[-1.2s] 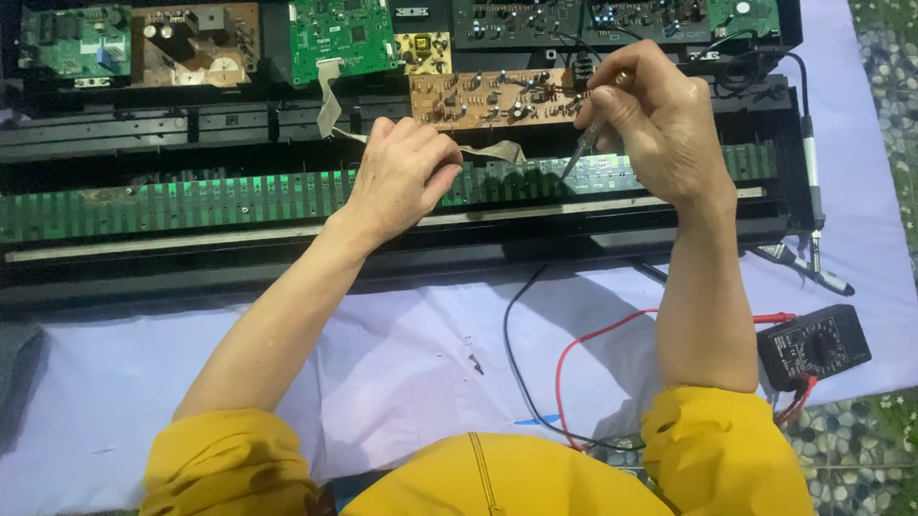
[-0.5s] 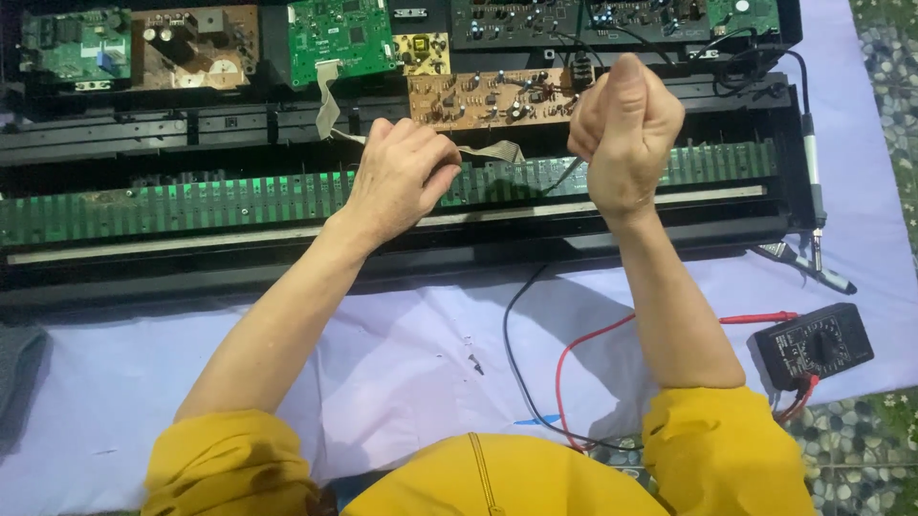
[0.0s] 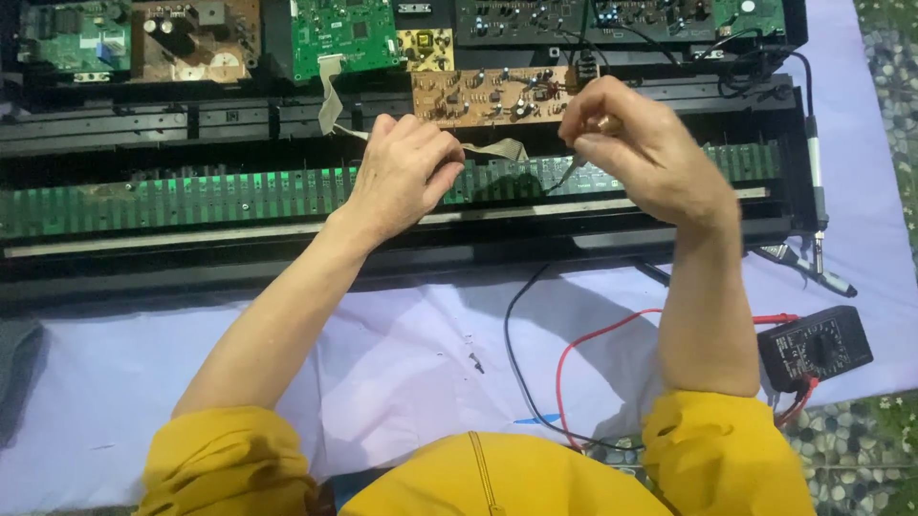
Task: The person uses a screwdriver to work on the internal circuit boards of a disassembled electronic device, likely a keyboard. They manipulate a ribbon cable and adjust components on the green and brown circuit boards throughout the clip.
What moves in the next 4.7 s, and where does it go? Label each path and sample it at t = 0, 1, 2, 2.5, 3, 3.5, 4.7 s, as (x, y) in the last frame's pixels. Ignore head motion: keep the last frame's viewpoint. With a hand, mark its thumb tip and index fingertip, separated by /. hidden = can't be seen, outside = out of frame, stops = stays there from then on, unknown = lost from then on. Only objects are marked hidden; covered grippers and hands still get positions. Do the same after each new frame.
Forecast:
screwdriver: (588, 148) (594, 143) (613, 132) (691, 140) (691, 136) (692, 137) (753, 129)
right hand: (583, 139)/(567, 134) (607, 121)/(602, 120) (621, 112)/(615, 104) (709, 112)/(701, 112) (710, 111)/(702, 108) (709, 112)/(701, 112) (792, 79)/(821, 81)

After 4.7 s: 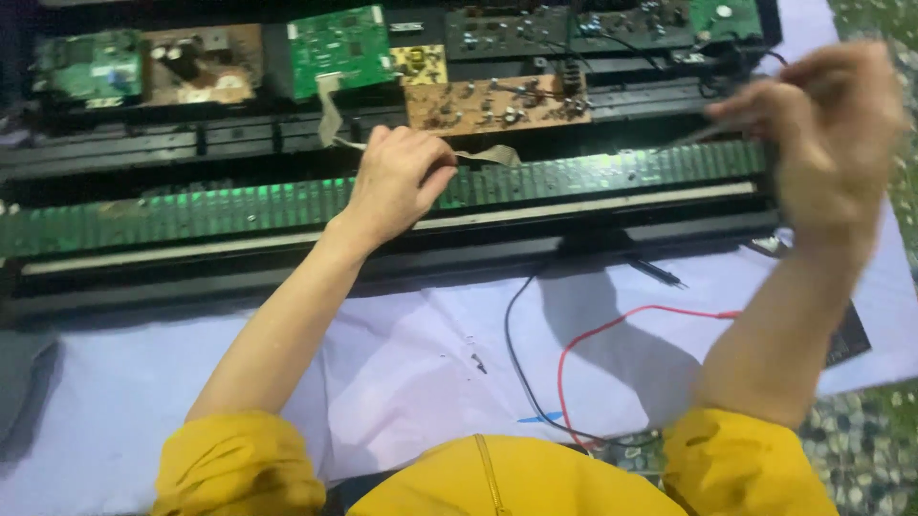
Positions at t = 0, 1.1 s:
screwdriver: (732, 123) (465, 136)
right hand: (765, 75)/(791, 76) (473, 105)/(465, 108)

